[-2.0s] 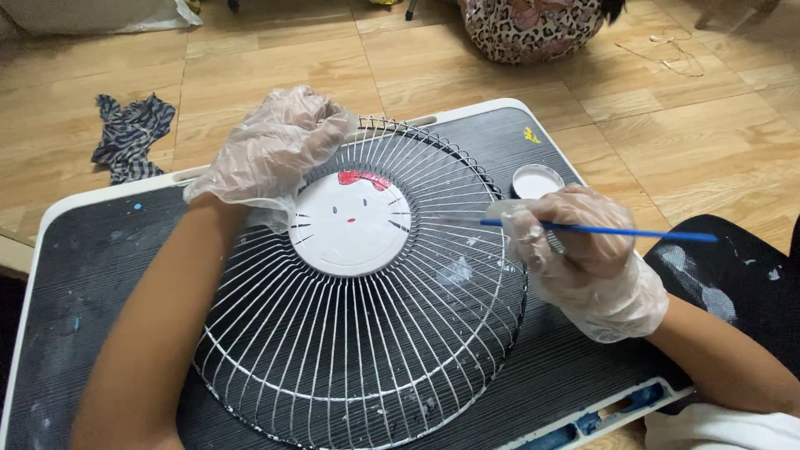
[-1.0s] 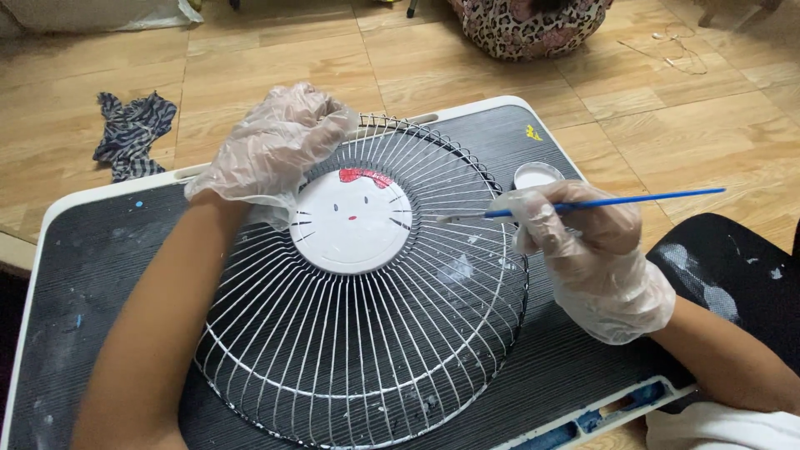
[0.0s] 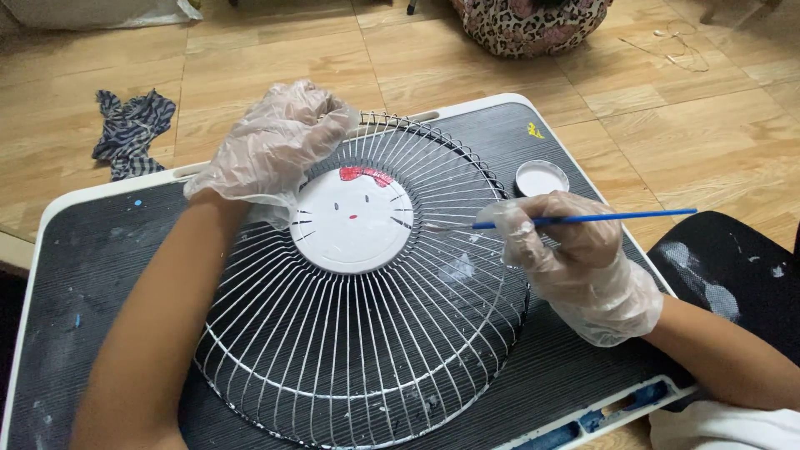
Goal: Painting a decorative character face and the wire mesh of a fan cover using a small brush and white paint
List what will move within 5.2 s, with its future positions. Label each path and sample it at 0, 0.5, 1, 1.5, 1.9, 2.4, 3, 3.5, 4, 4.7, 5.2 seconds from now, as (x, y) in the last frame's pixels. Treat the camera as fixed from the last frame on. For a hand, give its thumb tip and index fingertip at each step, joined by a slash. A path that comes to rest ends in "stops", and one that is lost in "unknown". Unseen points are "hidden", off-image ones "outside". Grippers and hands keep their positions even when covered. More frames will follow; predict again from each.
small blue paintbrush: (560, 220) (582, 221) (590, 219) (576, 228) (567, 233) (653, 201) (683, 111) (568, 169) (556, 174) (551, 181) (552, 185)
left hand: (346, 117)/(340, 115) (345, 118)/(339, 115) (349, 120)/(338, 117) (351, 120)/(343, 117) (349, 120)/(343, 117) (341, 137)/(352, 114) (354, 119)/(343, 115) stops
right hand: (508, 223)/(508, 222) (517, 228)/(518, 228) (518, 216)/(507, 223) (510, 232)/(507, 231) (512, 234)/(499, 223) (596, 224)/(591, 190) (633, 102)/(646, 100) (565, 162)/(543, 151) (557, 176)/(527, 164) (568, 174)/(543, 173) (582, 132)/(599, 133)

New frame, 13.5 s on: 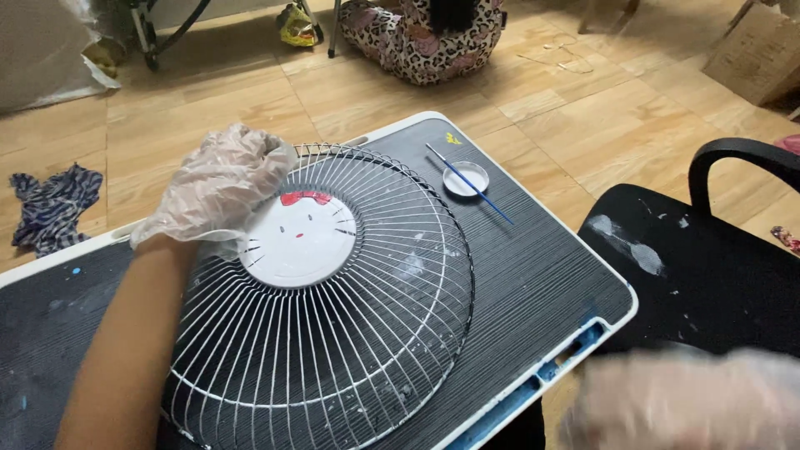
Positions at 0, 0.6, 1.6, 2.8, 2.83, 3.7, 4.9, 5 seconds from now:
small blue paintbrush: (469, 183) (469, 183) (478, 189) (472, 188) (472, 188) (468, 189) (478, 191) (491, 180)
left hand: (288, 156)/(281, 177) (305, 170)/(294, 177) (303, 167)/(293, 166) (299, 160)/(288, 166) (301, 157)/(286, 169) (304, 163)/(291, 163) (301, 169)/(286, 167) (311, 174)/(284, 163)

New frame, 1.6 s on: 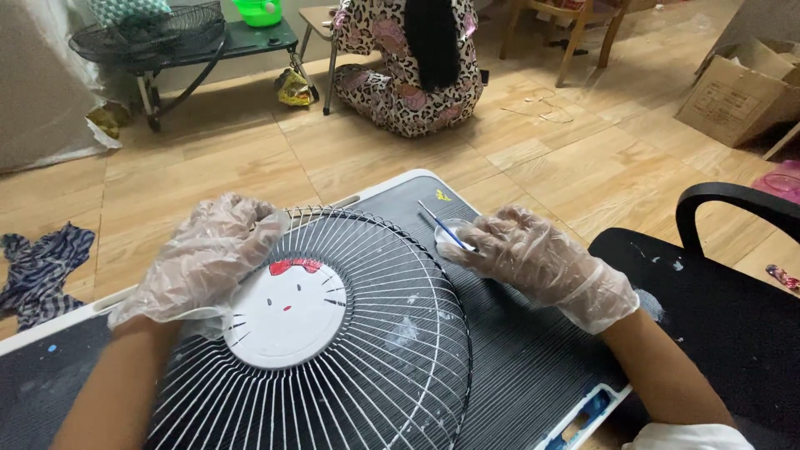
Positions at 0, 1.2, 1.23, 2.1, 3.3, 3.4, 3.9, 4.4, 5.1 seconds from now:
small blue paintbrush: (462, 245) (457, 241) (457, 241) (453, 242) (463, 245) (475, 234) (539, 203) (522, 213) (542, 189)
right hand: (472, 259)/(452, 251) (478, 270)/(446, 265) (479, 270)/(447, 266) (473, 274)/(456, 270) (483, 251)/(472, 248) (494, 235)/(475, 231) (542, 191)/(551, 188) (524, 188)/(536, 188) (528, 177)/(531, 181)

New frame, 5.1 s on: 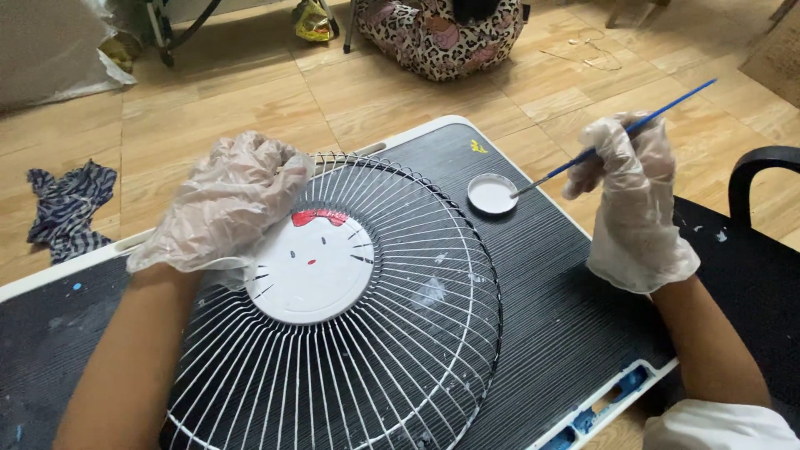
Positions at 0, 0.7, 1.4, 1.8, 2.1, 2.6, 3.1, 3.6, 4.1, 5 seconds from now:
small blue paintbrush: (612, 140) (578, 172) (554, 234) (556, 234) (581, 262) (580, 318) (589, 350) (577, 264) (587, 280) (575, 291)
left hand: (299, 171)/(289, 180) (294, 160)/(279, 195) (298, 166)/(284, 190) (294, 169)/(281, 184) (293, 168)/(283, 185) (292, 167)/(282, 188) (292, 168)/(281, 193) (291, 173)/(280, 187) (289, 172)/(282, 188) (284, 175)/(275, 191)
right hand: (597, 124)/(597, 130) (572, 165)/(565, 163) (561, 250)/(545, 216) (564, 255)/(558, 211) (568, 274)/(561, 241) (532, 308)/(545, 299) (547, 349)/(542, 322) (573, 233)/(559, 252) (589, 272)/(565, 279) (571, 317)/(553, 284)

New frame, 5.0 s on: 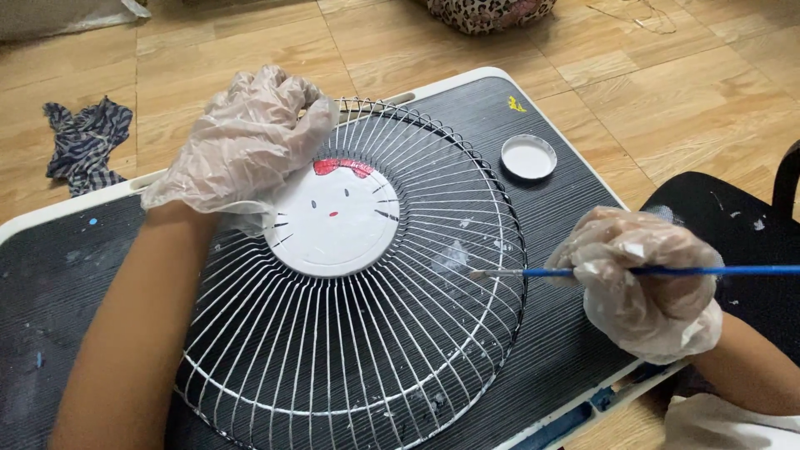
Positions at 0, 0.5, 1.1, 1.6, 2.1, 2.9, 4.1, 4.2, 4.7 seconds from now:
small blue paintbrush: (640, 271) (638, 280) (627, 265) (604, 273) (551, 388) (543, 337) (590, 318) (599, 304) (602, 200)
left hand: (317, 121)/(305, 139) (310, 144)/(315, 128) (318, 120)/(308, 134) (301, 128)/(300, 118) (309, 117)/(302, 123) (314, 122)/(305, 115) (315, 121)/(303, 115) (315, 115)/(307, 117) (305, 132)/(304, 127)
right hand: (628, 298)/(616, 261) (590, 287)/(632, 257) (594, 280)/(602, 260) (661, 259)/(631, 274) (525, 388)/(511, 400) (520, 349)/(498, 327) (575, 285)/(610, 314) (590, 251)/(597, 303) (569, 198)/(546, 202)

